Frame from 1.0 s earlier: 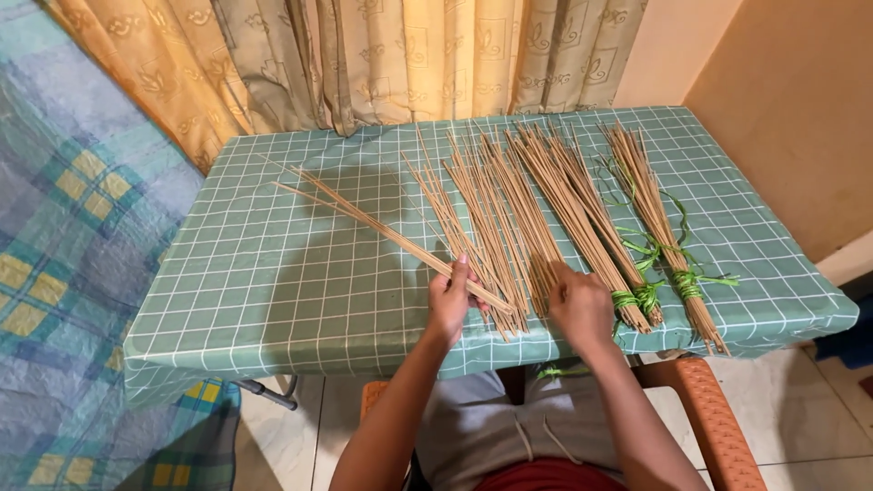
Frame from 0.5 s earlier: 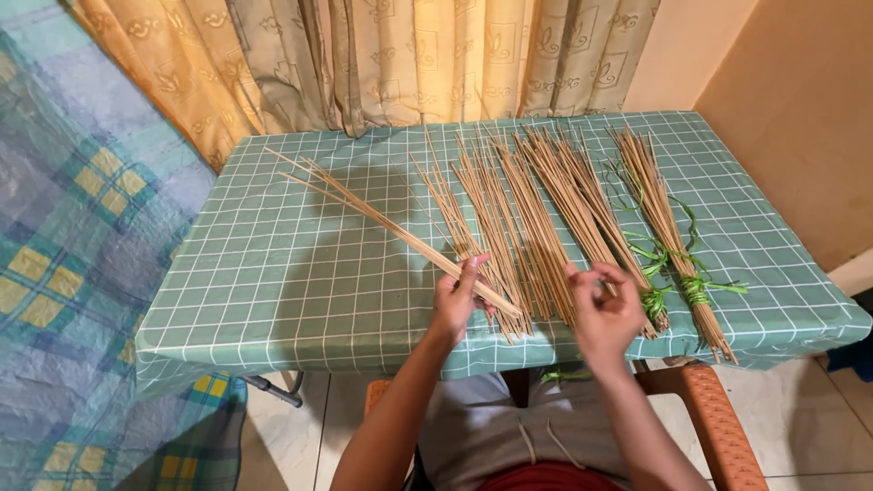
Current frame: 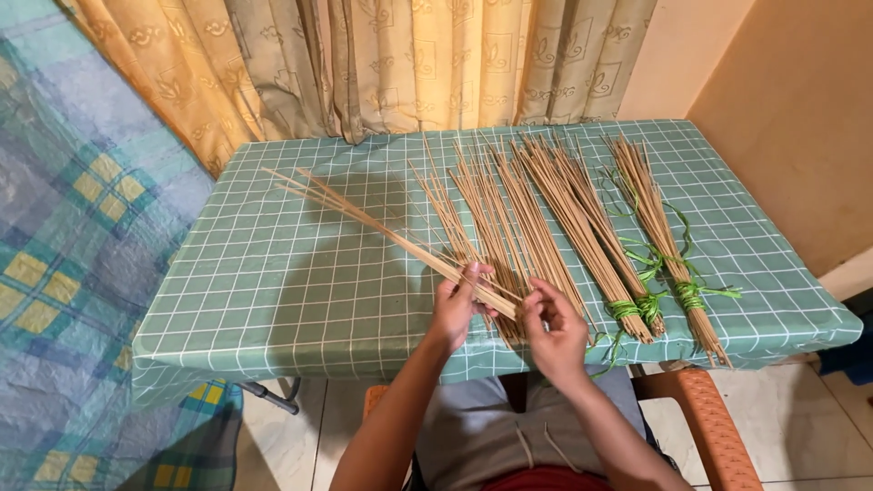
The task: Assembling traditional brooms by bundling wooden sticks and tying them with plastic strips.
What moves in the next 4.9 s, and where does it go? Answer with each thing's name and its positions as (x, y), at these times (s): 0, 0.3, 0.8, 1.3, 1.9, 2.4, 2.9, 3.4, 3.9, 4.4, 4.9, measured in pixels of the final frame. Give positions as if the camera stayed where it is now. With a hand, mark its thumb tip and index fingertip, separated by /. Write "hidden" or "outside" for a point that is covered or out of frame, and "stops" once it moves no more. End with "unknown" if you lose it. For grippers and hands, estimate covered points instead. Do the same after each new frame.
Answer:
untied bunch of thin wooden sticks: (402, 241) (405, 239) (415, 235) (415, 231) (418, 225) (409, 237) (392, 228) (388, 242) (387, 248) (393, 253) (385, 249)
single thin wooden stick: hidden hidden hidden hidden hidden hidden hidden hidden hidden (519, 225) (430, 240)
left hand: (472, 263)/(488, 268) (478, 266)/(492, 273) (485, 267)/(497, 283) (490, 267)/(499, 284) (499, 276)/(505, 273) (474, 259)/(486, 256) (467, 258)/(477, 260) (465, 259)/(479, 279) (463, 260)/(462, 267) (460, 260)/(466, 270) (463, 258)/(478, 259)
right hand: (528, 310)/(531, 281) (533, 305)/(527, 284) (521, 312)/(512, 290) (504, 293)/(508, 276) (507, 293)/(505, 290) (522, 318)/(522, 320) (519, 317)/(515, 299) (521, 306)/(510, 295) (519, 303)/(520, 282) (574, 279)/(577, 256) (525, 303)/(511, 292)

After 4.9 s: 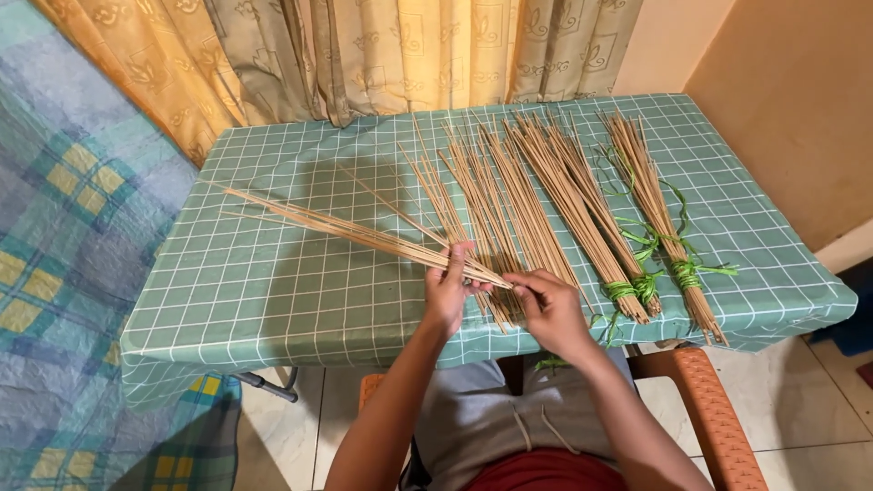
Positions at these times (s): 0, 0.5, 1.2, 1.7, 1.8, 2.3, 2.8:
single thin wooden stick: hidden hidden hidden (500, 214) (505, 213) (439, 229) hidden
left hand: (454, 246)/(470, 247) (455, 244)/(466, 267) (453, 245)/(465, 256) (458, 248)/(471, 258) (459, 249)/(473, 257) (470, 250)/(479, 245) (456, 245)/(464, 257)
right hand: (518, 290)/(504, 280) (535, 269)/(527, 259) (514, 282)/(523, 267) (542, 278)/(543, 251) (555, 273)/(556, 248) (527, 287)/(517, 267) (526, 281)/(517, 263)

